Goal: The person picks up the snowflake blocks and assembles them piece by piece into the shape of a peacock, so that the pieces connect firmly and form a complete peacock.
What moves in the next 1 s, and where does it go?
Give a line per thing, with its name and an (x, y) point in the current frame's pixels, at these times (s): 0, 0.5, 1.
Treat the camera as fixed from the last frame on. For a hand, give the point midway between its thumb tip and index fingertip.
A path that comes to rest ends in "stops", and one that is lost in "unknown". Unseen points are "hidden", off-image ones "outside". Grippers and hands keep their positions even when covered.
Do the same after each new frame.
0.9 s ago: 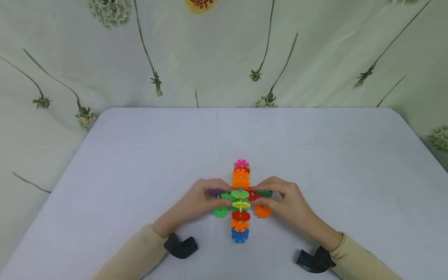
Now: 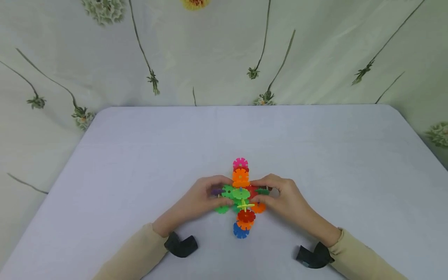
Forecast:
multicolored snowflake block assembly: (242, 197) (238, 157) hidden
left hand: (227, 193) (221, 155) unknown
right hand: (243, 192) (240, 154) unknown

